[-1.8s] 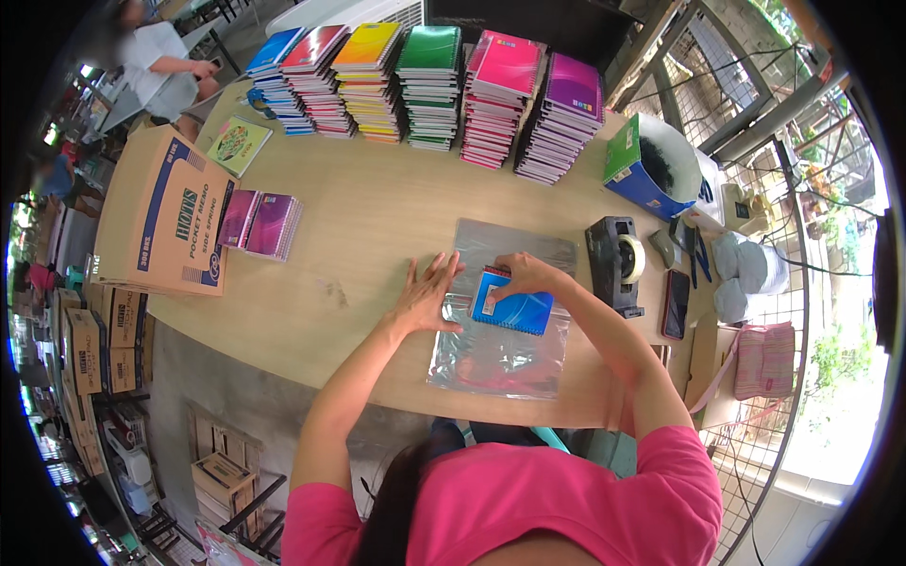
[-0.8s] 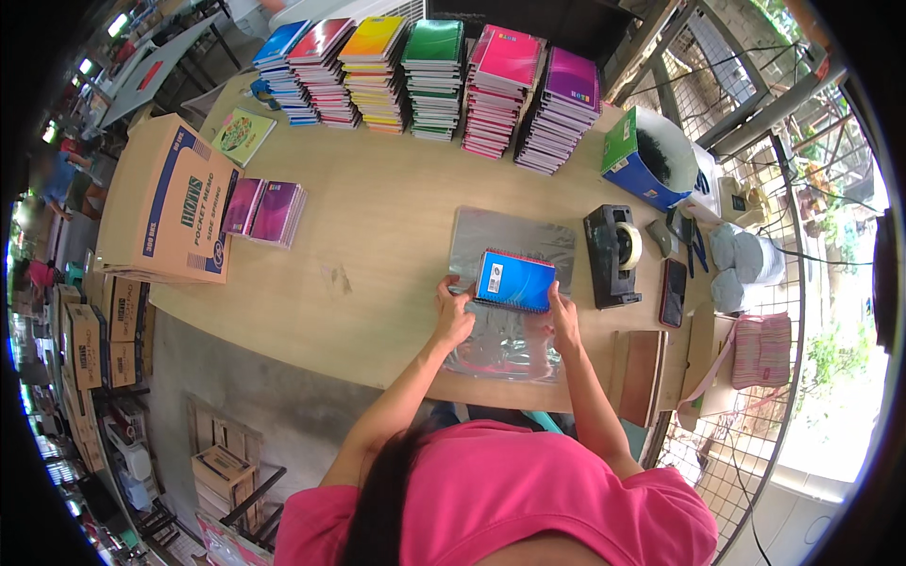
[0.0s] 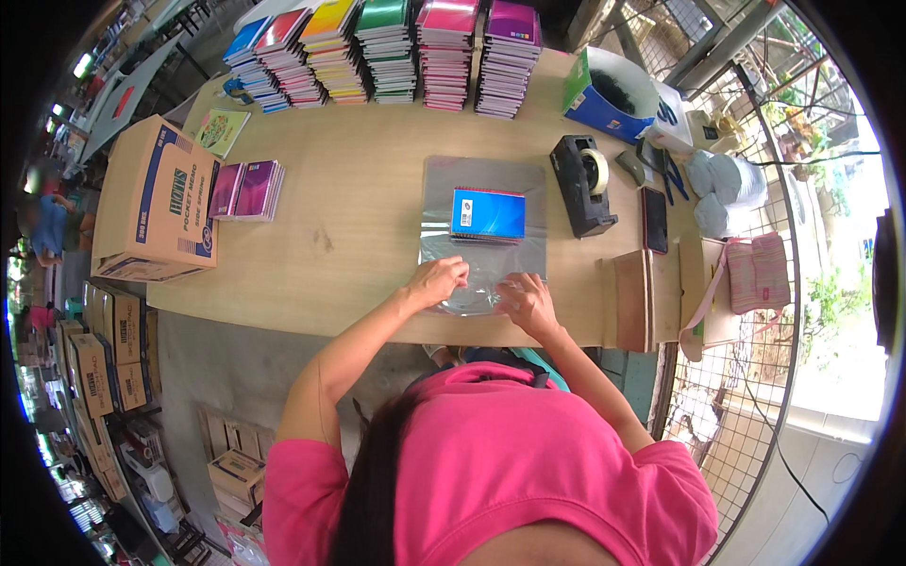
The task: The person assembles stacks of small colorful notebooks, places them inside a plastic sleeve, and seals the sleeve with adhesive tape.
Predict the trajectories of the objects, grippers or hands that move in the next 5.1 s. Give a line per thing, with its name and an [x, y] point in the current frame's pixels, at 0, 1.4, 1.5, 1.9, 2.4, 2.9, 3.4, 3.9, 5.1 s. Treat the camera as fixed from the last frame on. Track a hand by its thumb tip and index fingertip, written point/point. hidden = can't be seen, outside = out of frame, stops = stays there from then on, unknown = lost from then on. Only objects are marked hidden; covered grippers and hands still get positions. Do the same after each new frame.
clear plastic wrapping sheet: [483, 250] [483, 233] [483, 233] [483, 225] [481, 221] [479, 221] [478, 223] [480, 224] [486, 236]
left hand: [465, 287]/[461, 276] [513, 285]/[517, 242] [513, 289]/[518, 245] [513, 290]/[502, 242] [512, 279]/[504, 235] [507, 277]/[506, 231] [510, 272]/[505, 229] [511, 272]/[505, 224] [499, 250]/[485, 221]
right hand: [502, 300]/[503, 286] [473, 182]/[491, 209] [474, 185]/[491, 210] [499, 178]/[500, 180] [497, 179]/[492, 174] [494, 168]/[492, 168] [490, 170]/[489, 166] [495, 184]/[485, 184] [487, 230]/[485, 229]

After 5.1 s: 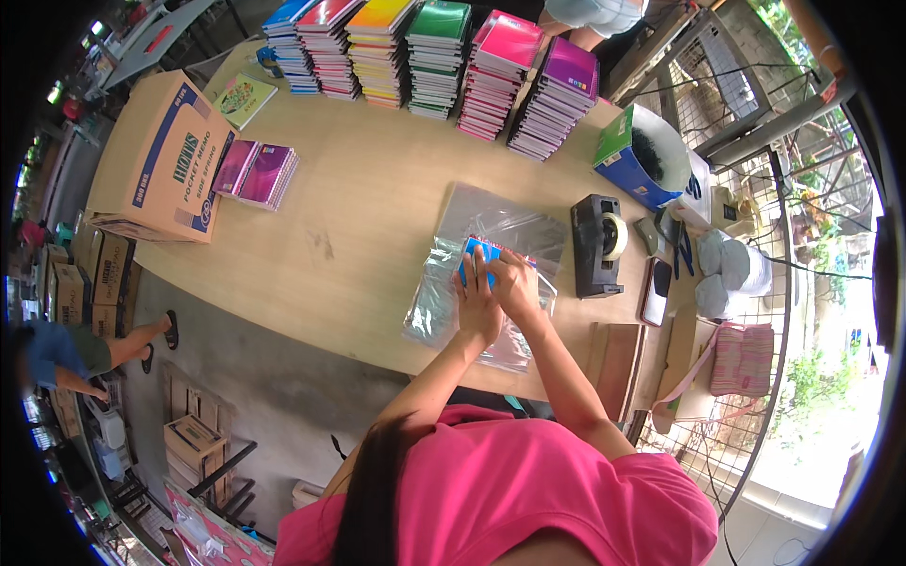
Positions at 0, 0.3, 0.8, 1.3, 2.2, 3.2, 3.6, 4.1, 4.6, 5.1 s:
clear plastic wrapping sheet: [491, 283] [493, 275] [502, 273] [498, 272] [498, 272] [497, 271] [505, 271] [501, 265] stops
left hand: [499, 294]/[492, 262] [484, 308]/[489, 272] [445, 229]/[468, 219] [466, 284]/[486, 269] [467, 288]/[483, 271] [467, 284]/[497, 267] [473, 320]/[469, 287] [484, 301]/[468, 246] [489, 303]/[470, 247] [465, 297]/[486, 261]
right hand: [492, 273]/[491, 271] [495, 292]/[491, 271] [496, 294]/[493, 267] [493, 297]/[490, 277] [607, 301]/[602, 305] [518, 302]/[540, 257] [511, 268]/[525, 246] [480, 289]/[506, 251] [491, 299]/[512, 248] [542, 272]/[535, 264]

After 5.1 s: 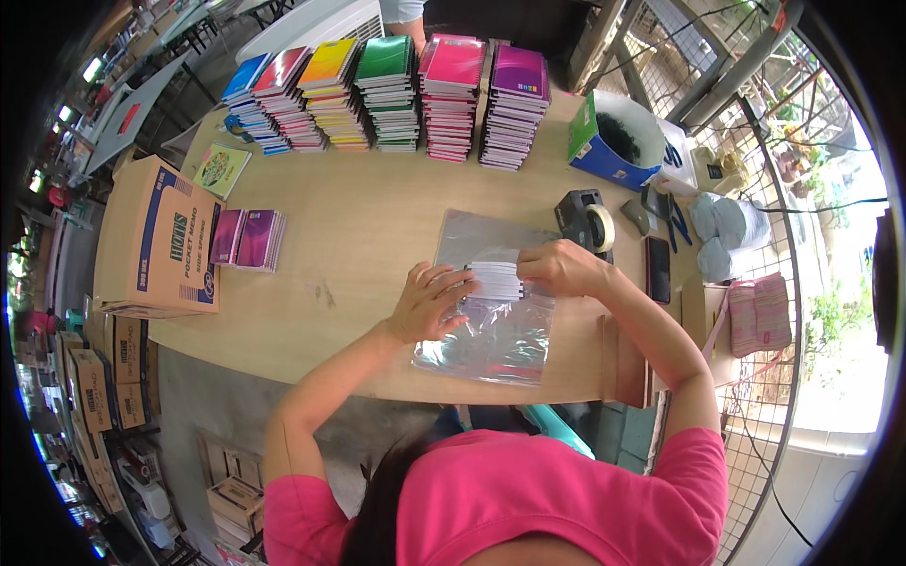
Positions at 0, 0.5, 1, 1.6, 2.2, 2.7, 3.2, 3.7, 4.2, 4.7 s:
left hand: [465, 321]/[476, 283] [463, 326]/[500, 293] [492, 263]/[478, 216] [498, 284]/[481, 268] [487, 295]/[495, 282] [486, 293]/[491, 285] [496, 294]/[501, 288] [493, 292]/[493, 269] [483, 316]/[477, 251] [462, 284]/[496, 243]
right hand: [533, 281]/[524, 275] [500, 286]/[494, 246] [501, 289]/[505, 219] [507, 279]/[501, 264] [515, 310]/[509, 294] [618, 276]/[618, 282] [592, 315]/[590, 320] [504, 299]/[504, 317] [498, 315]/[510, 270] [534, 299]/[536, 260]

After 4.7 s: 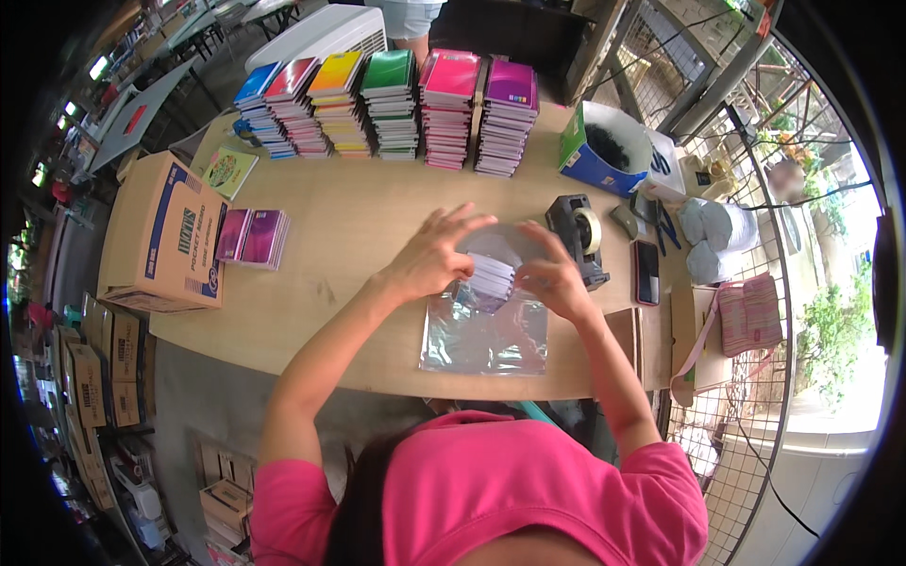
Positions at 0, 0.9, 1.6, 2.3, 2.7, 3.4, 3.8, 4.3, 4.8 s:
clear plastic wrapping sheet: [488, 276] [488, 284] stops
left hand: [454, 282]/[485, 240] [482, 321]/[467, 298] [477, 333]/[492, 293] [452, 339]/[497, 300] [474, 332]/[497, 300] [490, 296]/[479, 291] [491, 296]/[474, 265] [490, 294]/[492, 285] [486, 290]/[486, 284]
right hand: [522, 296]/[522, 258] [511, 310]/[506, 293] [533, 285]/[516, 278] [505, 283]/[497, 284] [484, 292]/[478, 260] [493, 269]/[493, 250] [499, 304]/[493, 295] [602, 257]/[604, 262] [591, 292]/[588, 300]

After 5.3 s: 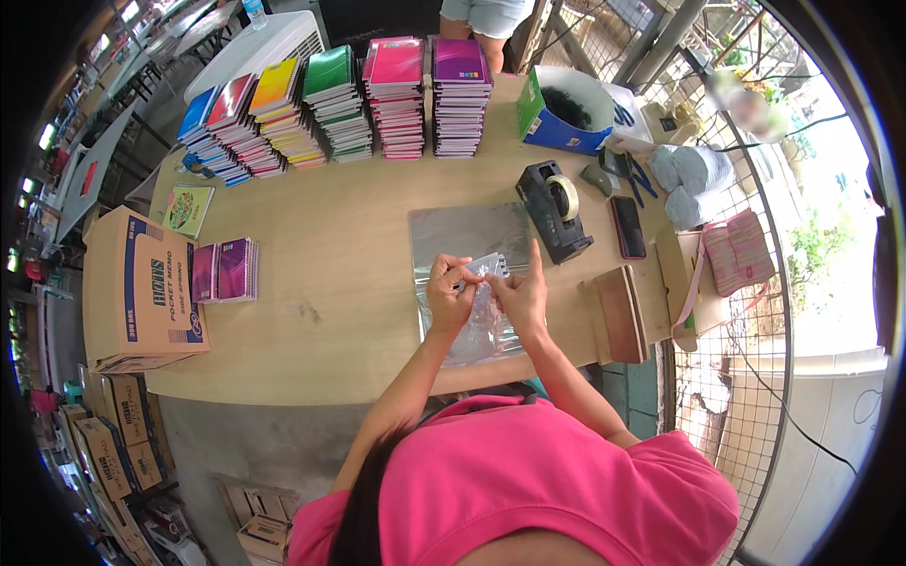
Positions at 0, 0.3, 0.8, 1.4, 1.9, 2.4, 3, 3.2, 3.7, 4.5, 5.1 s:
stack of small spiral notebooks with blue and purple covers: [481, 273] [480, 274] [477, 269] [475, 286] [281, 280] [268, 264] [267, 262] [251, 256] [230, 256] stops
clear plastic wrapping sheet: [481, 273] [480, 274] [477, 269] [475, 286] [281, 280] [268, 264] [267, 262] [251, 256] [230, 256] stops
pocket memo cardboard box: [143, 287] [143, 287] [143, 287] [143, 287] [143, 287] [128, 301] [115, 302] stops
wrapped purple notebook pack: [204, 273] [204, 273] [204, 273] [204, 273] [204, 273] [204, 273] [202, 272] [183, 271] [165, 264] stops
wrapped purple notebook pack: [235, 269] [235, 269] [235, 269] [235, 269] [235, 269] [235, 269] [247, 267] [226, 265] [202, 262] stops
left hand: [477, 279]/[476, 279] [476, 279]/[463, 254] [482, 277]/[462, 230] [474, 280]/[431, 256] [268, 292]/[267, 292] [185, 324]/[171, 323] [210, 278]/[203, 266] [209, 285]/[191, 266] [206, 260]/[196, 237] [208, 111]/[200, 123] [205, 116]/[202, 126]
right hand: [492, 277]/[535, 244] [491, 284]/[546, 258] [480, 289]/[528, 252] [492, 254]/[471, 248] [302, 259]/[308, 246] [304, 247]/[305, 241] [294, 251]/[309, 241] [276, 249]/[289, 236] [261, 238]/[269, 217] [224, 91]/[236, 84] [210, 96]/[222, 88]

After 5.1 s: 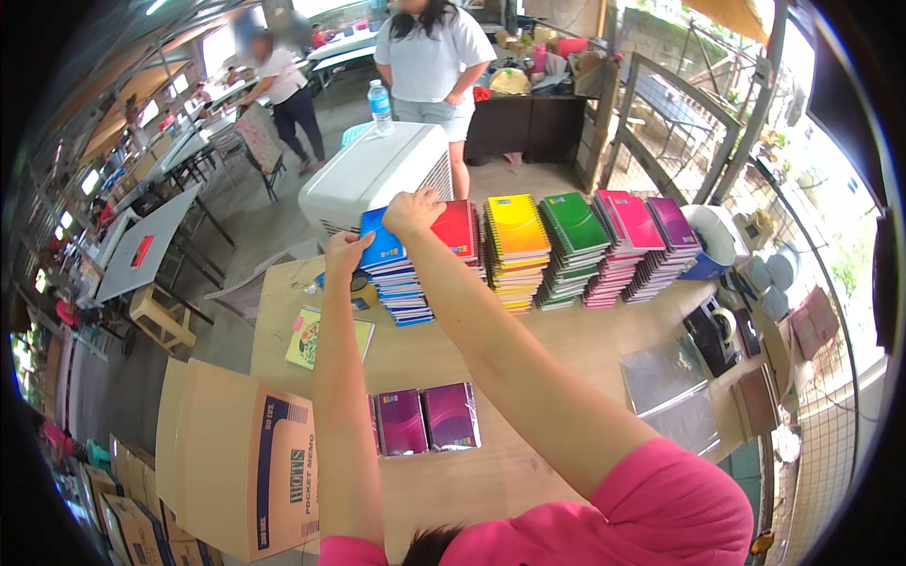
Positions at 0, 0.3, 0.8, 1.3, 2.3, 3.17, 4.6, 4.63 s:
blue spiral notebook: [382, 238] [381, 208] [449, 285] [532, 311] [509, 288] hidden hidden hidden
yellow spiral notebook: [517, 225] [517, 225] [522, 219] [517, 361] [531, 329] hidden hidden hidden
pink spiral notebook: [631, 221] [631, 221] [631, 221] [631, 221] [602, 201] [545, 342] [565, 346] [567, 349]
green spiral notebook: [575, 222] [575, 222] [575, 222] [575, 222] [575, 222] [572, 207] [592, 405] [597, 410]
purple spiral notebook: [674, 224] [674, 224] [674, 224] [674, 224] [674, 224] [674, 224] [614, 369] [615, 370]
left hand: [371, 233]/[360, 243] [361, 212]/[366, 211] [445, 276]/[442, 265] [491, 334]/[515, 332] [512, 308]/[521, 301] [533, 327]/[526, 313] [577, 360]/[571, 348] [579, 363]/[575, 351]
right hand: [394, 211]/[404, 204] [381, 194]/[396, 194] [500, 234]/[506, 222] [578, 287]/[557, 272] [622, 226]/[614, 210] [588, 225]/[584, 222] [639, 369]/[639, 361] [637, 372]/[639, 366]

